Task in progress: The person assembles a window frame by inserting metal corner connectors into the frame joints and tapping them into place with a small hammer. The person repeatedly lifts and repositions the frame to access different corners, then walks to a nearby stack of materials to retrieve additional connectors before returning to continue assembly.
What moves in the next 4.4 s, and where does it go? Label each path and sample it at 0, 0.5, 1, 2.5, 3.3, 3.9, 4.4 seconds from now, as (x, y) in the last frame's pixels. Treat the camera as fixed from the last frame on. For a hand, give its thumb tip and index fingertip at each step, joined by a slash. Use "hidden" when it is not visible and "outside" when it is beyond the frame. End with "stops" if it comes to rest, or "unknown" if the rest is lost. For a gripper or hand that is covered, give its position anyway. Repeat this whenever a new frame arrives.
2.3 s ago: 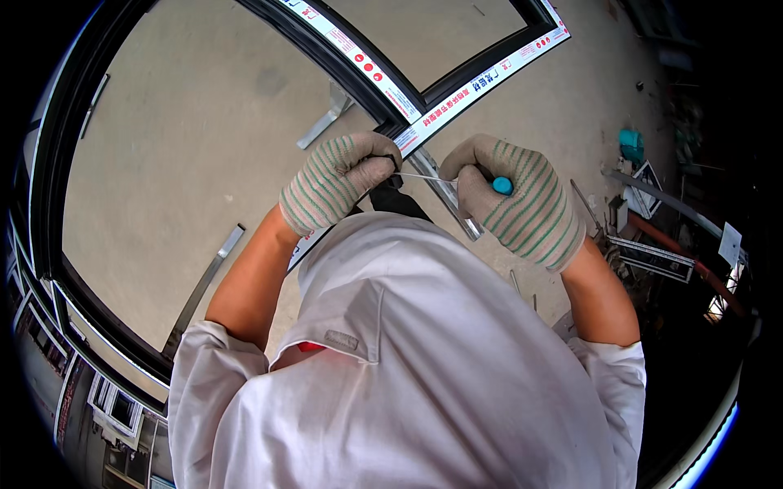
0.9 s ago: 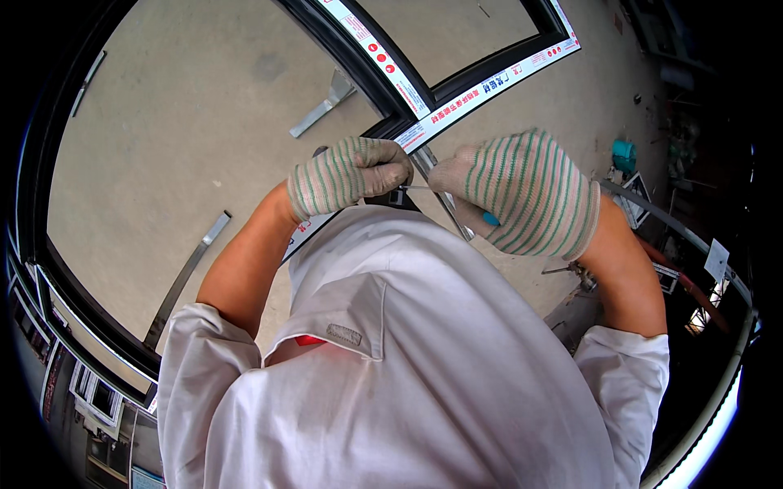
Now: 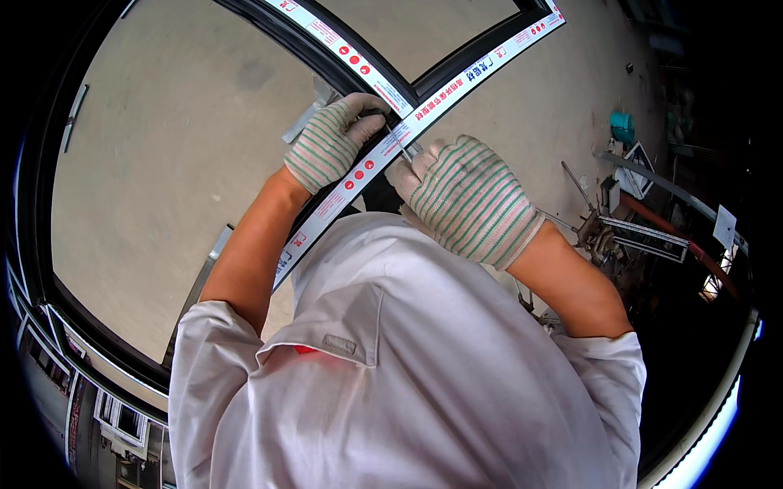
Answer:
teal T-handle hex key: (405, 150) (388, 131) hidden hidden (397, 119) (402, 112) (406, 116)
left hand: (377, 120)/(384, 109) (380, 112)/(376, 98) (383, 111)/(377, 103) (361, 106)/(379, 58) (371, 102)/(373, 73) (369, 98)/(386, 72) (366, 101)/(383, 74)
right hand: (412, 198)/(412, 175) (373, 186)/(379, 177) (383, 167)/(397, 161) (358, 146)/(372, 142) (416, 146)/(409, 127) (428, 138)/(415, 117) (435, 140)/(415, 116)

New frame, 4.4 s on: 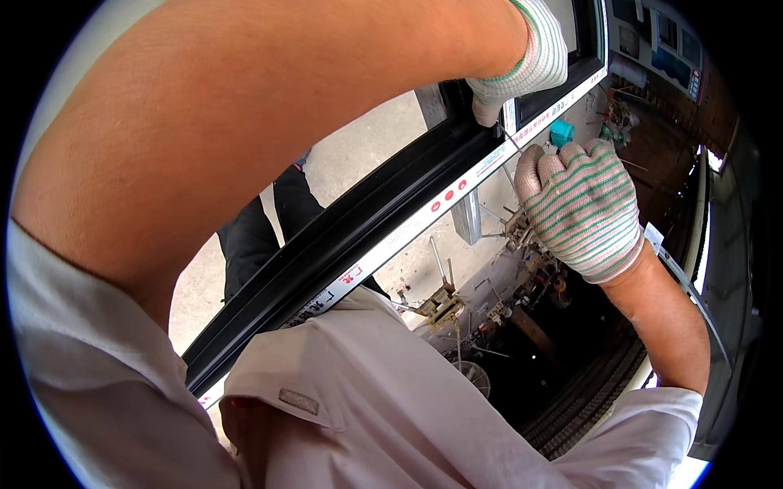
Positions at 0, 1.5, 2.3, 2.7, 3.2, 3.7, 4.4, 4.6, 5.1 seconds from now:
teal T-handle hex key: (517, 147) (550, 180) (550, 200) (572, 170) (563, 188) (545, 190) (567, 173) (553, 181) (554, 177)
left hand: (484, 109)/(499, 81) (494, 118)/(486, 67) (491, 118)/(482, 66) (489, 118)/(480, 67) (493, 116)/(486, 68) (493, 116)/(485, 67) stops
right hand: (543, 188)/(535, 155) (564, 201)/(571, 158) (555, 201)/(571, 154) (550, 177)/(535, 147) (556, 208)/(606, 147) (585, 173)/(531, 161) (549, 177)/(602, 129) (587, 166)/(575, 134) (540, 181)/(569, 148)

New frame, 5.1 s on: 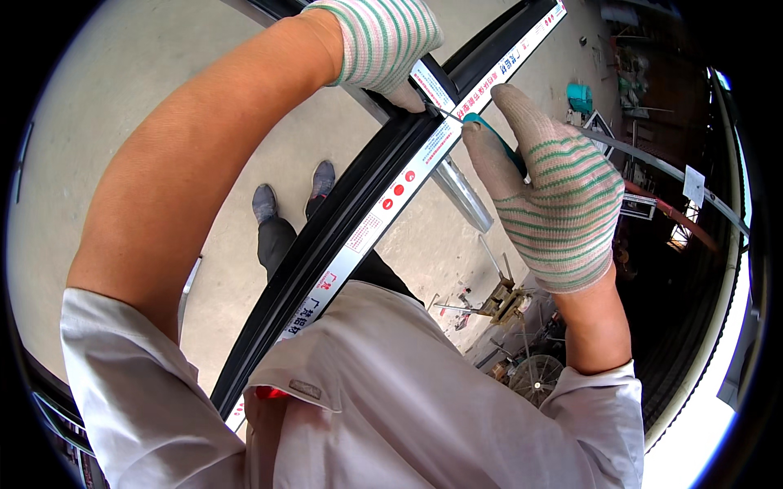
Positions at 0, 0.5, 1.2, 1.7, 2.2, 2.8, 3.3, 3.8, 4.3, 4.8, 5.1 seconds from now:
teal T-handle hex key: (487, 132) (483, 154) (492, 140) (479, 148) (480, 157) (479, 121) (492, 139) (474, 139) (476, 157) (476, 148) (478, 139)
right hand: (471, 142)/(493, 95) (467, 177)/(492, 119) (503, 134)/(534, 100) (500, 107)/(459, 179) (499, 183)/(492, 112) (471, 123)/(480, 169) (488, 143)/(523, 82) (464, 157)/(511, 148) (500, 117)/(472, 145) (483, 168)/(500, 132) (484, 105)/(470, 156)

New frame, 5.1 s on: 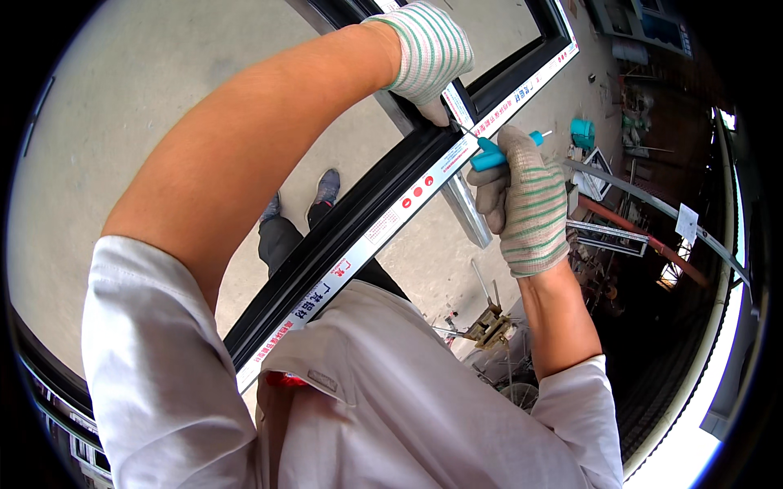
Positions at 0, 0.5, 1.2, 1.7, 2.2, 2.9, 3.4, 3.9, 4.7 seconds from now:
teal T-handle hex key: (492, 153) (494, 159) (496, 153) (490, 165) (481, 137) (483, 147) (476, 134) (461, 118) (462, 119)
small metal corner connector: hidden hidden hidden hidden hidden hidden hidden (251, 312) (294, 290)
left hand: (439, 114)/(429, 77) (438, 113)/(428, 77) (438, 113)/(428, 77) (440, 118)/(425, 79) (351, 127)/(333, 106) (236, 282)/(239, 266) (222, 287)/(239, 268) (234, 309)/(249, 271) (281, 302)/(295, 254)
right hand: (500, 124)/(483, 167) (497, 178)/(528, 135) (493, 150)/(500, 124) (493, 193)/(495, 128) (460, 104)/(489, 159) (484, 161)/(473, 113) (465, 157)/(503, 122) (445, 129)/(491, 124) (439, 128)/(483, 128)

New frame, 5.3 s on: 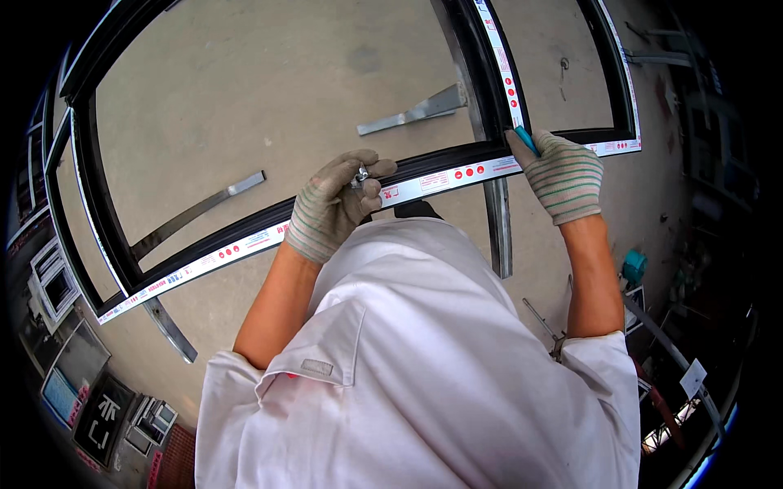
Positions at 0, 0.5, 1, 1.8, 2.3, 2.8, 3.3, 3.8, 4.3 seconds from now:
teal T-handle hex key: (525, 138) (526, 126) (468, 182) (469, 186) (467, 178) (473, 170) (475, 162) (484, 143) (480, 110)
small metal corner connector: (360, 176) (371, 170) (364, 160) (369, 158) (372, 146) (376, 153) (385, 163) (406, 192) (405, 176)
left hand: (350, 162)/(370, 155) (363, 160)/(381, 152) (349, 144)/(367, 133) (350, 142)/(371, 125) (358, 137)/(377, 119) (366, 139)/(391, 133) (375, 153)/(400, 156) (405, 185)/(400, 194) (398, 160)/(401, 178)
right hand: (510, 139)/(536, 151) (512, 135)/(527, 134) (456, 182)/(469, 198) (449, 194)/(465, 195) (479, 151)/(451, 190) (475, 157)/(459, 178) (483, 144)/(469, 177) (476, 123)/(477, 148) (494, 123)/(458, 104)

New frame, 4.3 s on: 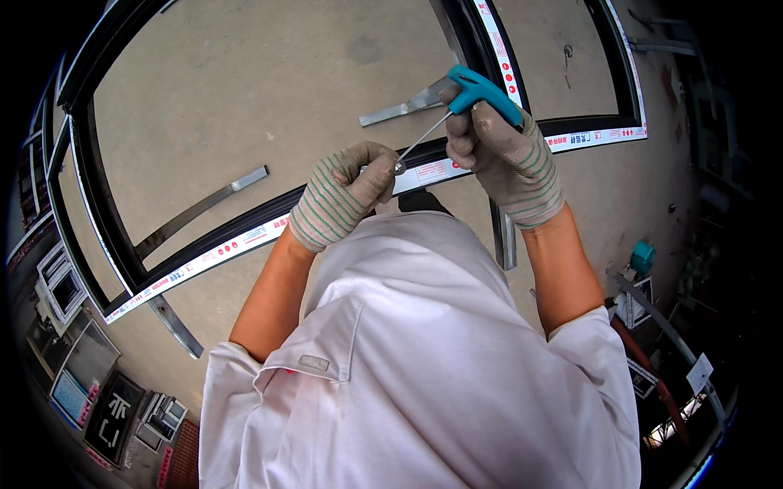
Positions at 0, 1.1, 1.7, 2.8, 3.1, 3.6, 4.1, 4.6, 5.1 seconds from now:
teal T-handle hex key: (471, 95) (456, 61) (443, 66) (425, 106) (422, 126) (427, 150) (442, 150) (461, 160) (456, 150)
small metal corner connector: (399, 167) (416, 166) (420, 168) (423, 153) (420, 160) (419, 161) (418, 162) (421, 163) hidden
left hand: (390, 151)/(395, 169) (408, 146)/(408, 169) (416, 160)/(413, 173) (423, 162)/(418, 158) (413, 163)/(414, 158) (416, 165)/(417, 158) (413, 167)/(418, 159) (412, 171)/(418, 163) (413, 174)/(417, 159)
right hand: (486, 109)/(449, 90) (428, 101)/(427, 124) (422, 118)/(418, 128) (420, 139)/(424, 136) (421, 152)/(425, 145) (427, 167)/(429, 156) (431, 166)/(425, 155) (427, 165)/(437, 160) (423, 164)/(440, 159)

